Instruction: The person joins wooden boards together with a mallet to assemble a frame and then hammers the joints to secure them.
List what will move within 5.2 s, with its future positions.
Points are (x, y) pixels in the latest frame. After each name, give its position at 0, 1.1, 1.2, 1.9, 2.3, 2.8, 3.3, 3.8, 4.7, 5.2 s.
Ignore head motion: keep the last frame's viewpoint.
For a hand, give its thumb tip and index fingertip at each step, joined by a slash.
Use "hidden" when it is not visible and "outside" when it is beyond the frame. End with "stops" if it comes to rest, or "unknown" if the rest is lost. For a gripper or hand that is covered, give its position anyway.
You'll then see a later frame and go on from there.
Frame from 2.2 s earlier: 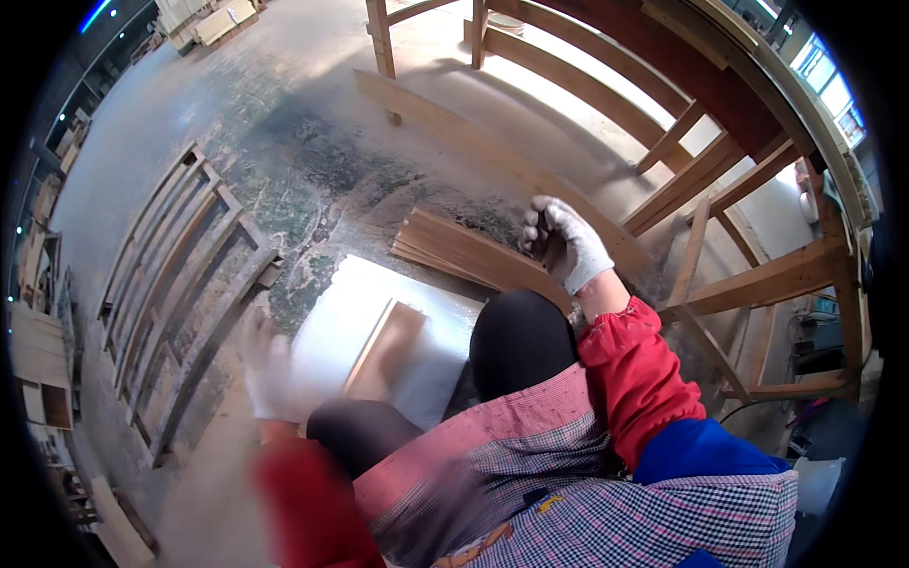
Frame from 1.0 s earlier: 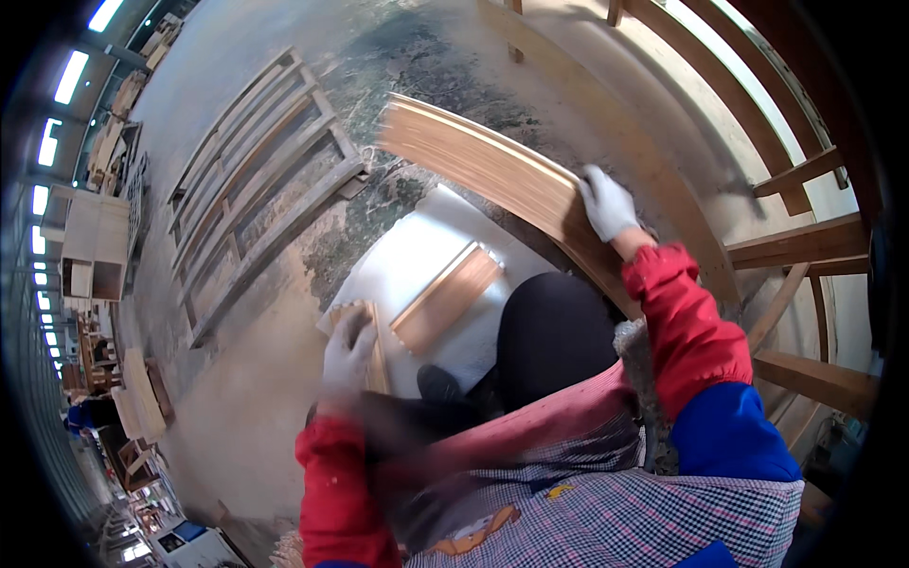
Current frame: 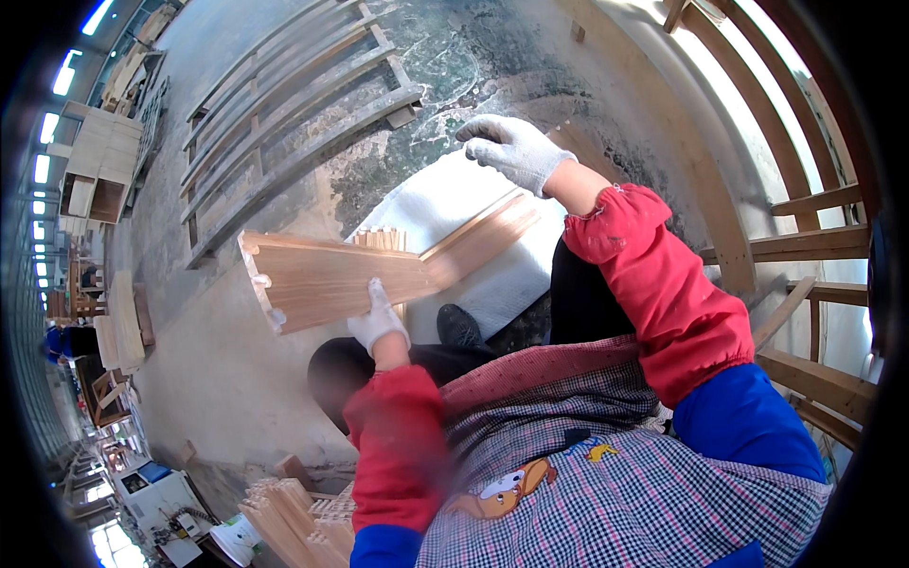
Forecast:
red-headed mallet with wooden handle: hidden hidden hidden hidden hidden hidden hidden (357, 184) (335, 126) (465, 98)
long dovetailed wooden side board: (338, 277) (346, 278) (348, 277) (359, 241) (371, 238) (391, 234) (363, 233) (363, 228) (355, 215) (362, 220)
left hand: (375, 280)/(369, 284) (385, 277)/(380, 287) (388, 278)/(386, 292) (389, 246)/(373, 260) (386, 216)/(354, 210) (362, 220)/(342, 212) (358, 223)/(350, 222) (383, 226)/(372, 226) (387, 231)/(367, 220) (344, 312)/(316, 296)
right hand: (468, 149)/(460, 140) (463, 151)/(454, 145) (464, 152)/(454, 144) (524, 142)/(517, 112) (859, 395)/(862, 379) unknown

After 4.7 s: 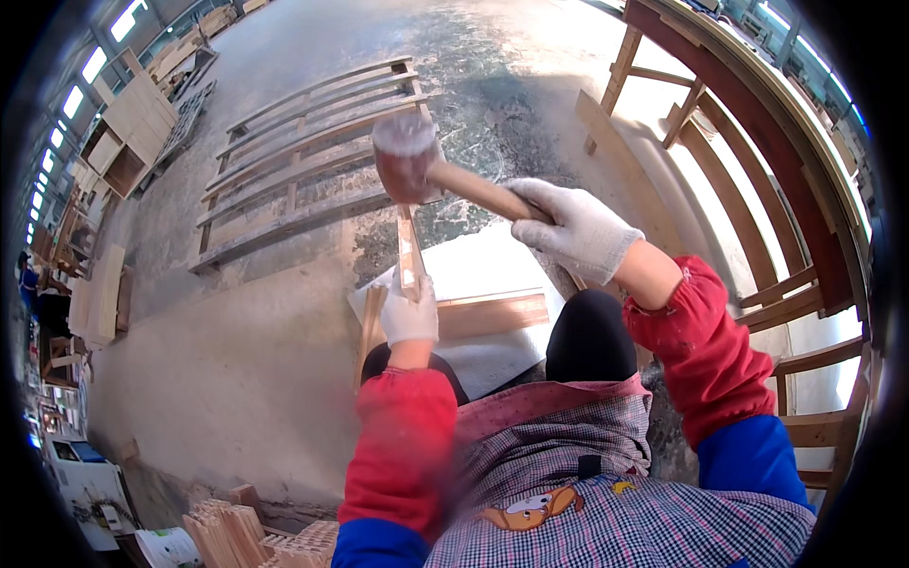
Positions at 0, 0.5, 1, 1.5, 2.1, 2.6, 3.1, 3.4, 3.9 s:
red-headed mallet with wooden handle: (454, 179) (525, 187) (543, 228) (521, 227) (583, 248) (564, 253) (458, 248) (437, 196) (435, 197)
long dovetailed wooden side board: (411, 258) (424, 261) (424, 261) (424, 261) (424, 261) (426, 269) (403, 289) (400, 263) (399, 273)
left hand: (427, 280)/(408, 269) (372, 342)/(346, 323) (405, 458)/(401, 458) (425, 438)/(421, 438) (417, 458)/(409, 455) (427, 264)/(377, 236) (410, 284)/(386, 269) (414, 270)/(402, 262) (405, 274)/(391, 269)
right hand: (517, 229)/(510, 201) (557, 236)/(547, 225) (556, 243)/(539, 252) (541, 242)/(524, 256) (588, 253)/(575, 262) (589, 288)/(571, 287) (550, 312)/(529, 270) (523, 257)/(508, 223) (484, 224)/(478, 206)

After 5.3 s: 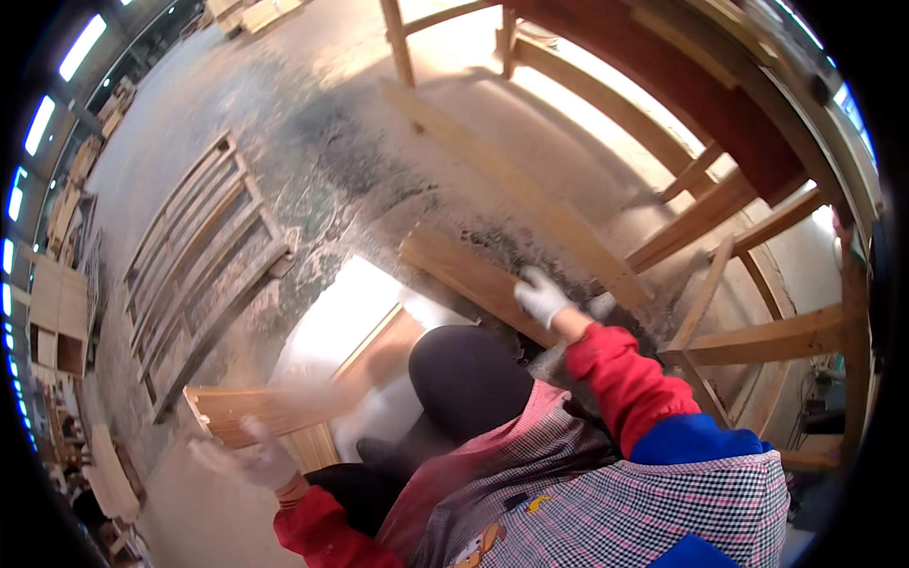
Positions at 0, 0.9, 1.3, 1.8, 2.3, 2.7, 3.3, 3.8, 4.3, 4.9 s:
red-headed mallet with wooden handle: hidden hidden hidden hidden hidden hidden (753, 23) (731, 7) (403, 255) (346, 235)
long dovetailed wooden side board: (476, 280) (451, 260) (426, 137) (415, 241) (410, 254) (394, 250) (345, 272) (354, 259) (367, 260) (371, 264)
left hand: (238, 420)/(197, 436) (283, 384)/(252, 359) (293, 360)/(263, 338) (287, 358)/(258, 336) (295, 347)/(267, 325) (376, 323)/(310, 290) (368, 281)/(319, 271) (369, 269)/(318, 251) (375, 266)/(329, 251) (384, 280)/(329, 258)
right hand: (522, 285)/(524, 265) (472, 296)/(484, 283) (415, 225)/(415, 207) (409, 294)/(415, 284) (402, 301)/(411, 292) (396, 306)/(405, 297) (662, 106)/(580, 85) (747, 99)/(703, 61) (486, 285)/(445, 222) (407, 253)/(384, 200)

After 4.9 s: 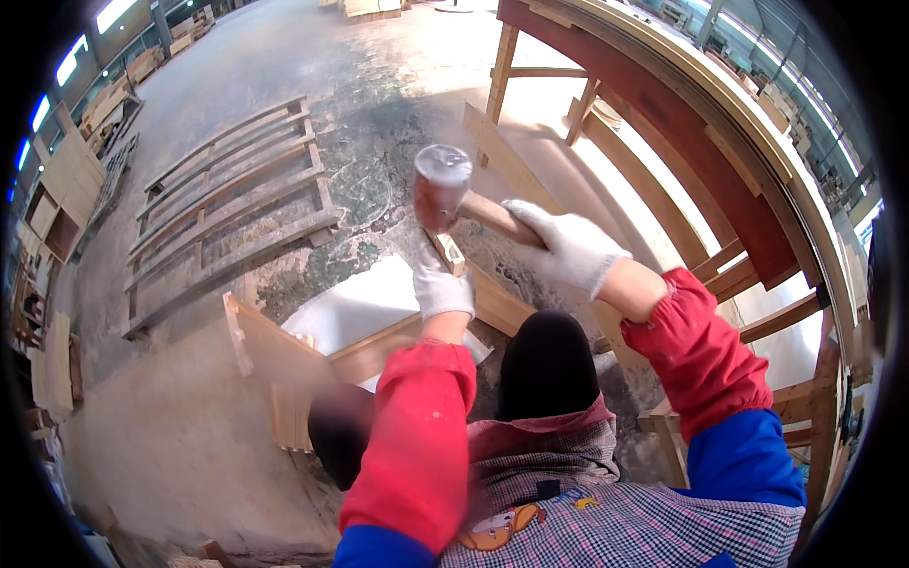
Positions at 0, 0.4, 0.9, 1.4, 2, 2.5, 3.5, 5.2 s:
red-headed mallet with wooden handle: (476, 207) (487, 212) (529, 236) (759, 119) hidden hidden hidden hidden
long dovetailed wooden side board: (446, 251) (448, 258) (441, 255) (407, 263) (439, 270) stops
pale dovetailed wooden board: hidden hidden hidden hidden (292, 395) (297, 389) (178, 444) (546, 265)
left hand: (457, 268)/(415, 231) (459, 270)/(419, 235) (451, 264)/(425, 231) (438, 303)/(392, 254) (269, 433)/(253, 429) (332, 428)/(295, 414) (228, 503)/(222, 479) (365, 332)/(374, 315)
right hand: (526, 238)/(518, 193) (530, 255)/(525, 210) (571, 303)/(565, 245) (766, 165)/(750, 137) (631, 220)/(614, 216) (596, 227)/(583, 234) (564, 240)/(551, 236) (571, 304)/(563, 297)

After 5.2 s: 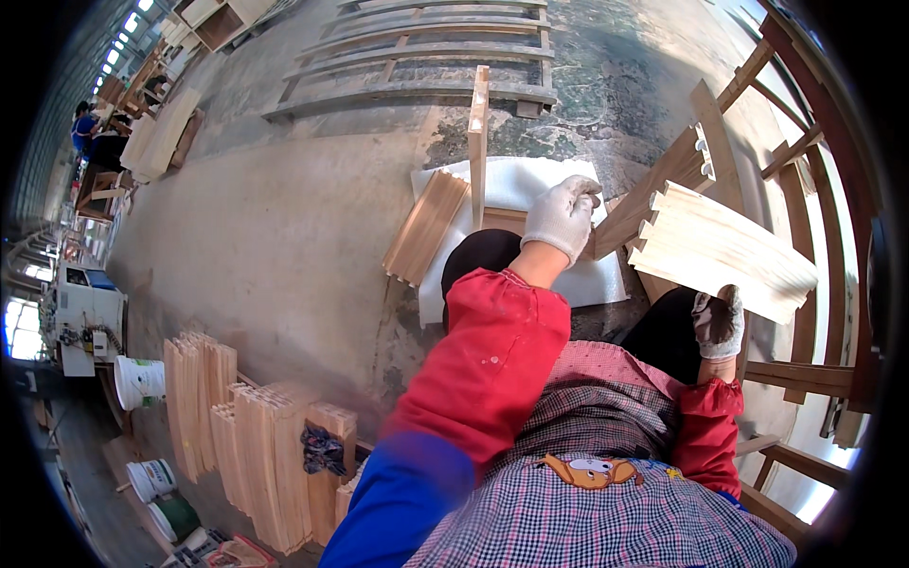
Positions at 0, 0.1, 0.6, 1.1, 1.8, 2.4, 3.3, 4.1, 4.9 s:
long dovetailed wooden side board: (479, 149) (479, 149) (469, 129) (468, 164) (476, 151) (484, 183) stops
long dovetailed wooden side board: (650, 192) (650, 192) (650, 192) (650, 192) (650, 192) (650, 192) (650, 192) (654, 211) (642, 194)
pale dovetailed wooden board: (724, 253) (725, 254) (655, 129) (602, 133) (660, 125) (609, 131) (604, 134) (644, 130) (603, 130)
left hand: (581, 197)/(594, 189) (581, 198)/(593, 189) (490, 150)/(431, 122) (485, 139)/(463, 116) (476, 145)/(455, 120) (477, 150)/(456, 123) (473, 160)/(456, 126) (595, 155)/(594, 82) (589, 147)/(640, 117)
right hand: (732, 296)/(730, 286) (732, 297)/(729, 288) (714, 156)/(688, 145) (632, 139)/(615, 138) (675, 163)/(651, 134) (628, 138)/(615, 137) (614, 139)/(606, 141) (676, 213)/(687, 200) (657, 183)/(675, 162)

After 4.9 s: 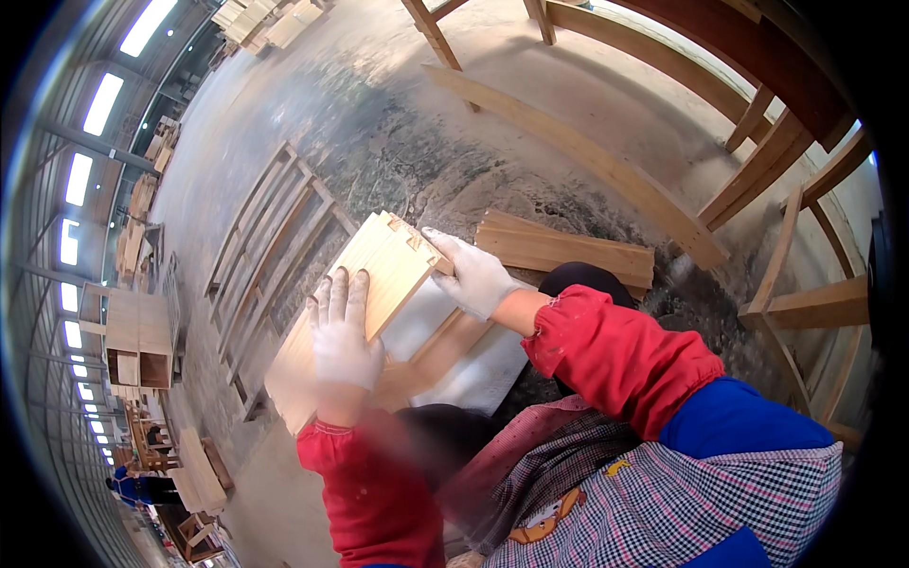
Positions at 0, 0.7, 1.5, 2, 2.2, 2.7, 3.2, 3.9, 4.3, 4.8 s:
red-headed mallet with wooden handle: hidden hidden (638, 106) (523, 195) (481, 210) (481, 222) (432, 132) (389, 191) (375, 168) (402, 197)
long dovetailed wooden side board: (362, 390) (362, 390) (348, 405) (350, 405) (351, 407) (348, 407) (374, 392) stops
left hand: (364, 331)/(358, 271) (383, 330)/(349, 276) (286, 397)/(273, 376) (295, 399)/(288, 377) (293, 397)/(286, 375) (288, 399)/(278, 378) (352, 306)/(315, 280) (345, 307)/(310, 283) (344, 307)/(310, 284) unknown
right hand: (435, 272)/(431, 231) (737, 103)/(686, 85) (676, 203)/(668, 161) (547, 243)/(546, 220) (520, 238)/(512, 216) (518, 255)/(511, 230) (541, 224)/(510, 142) (482, 212)/(452, 166) (468, 203)/(447, 159) (489, 222)/(468, 178)

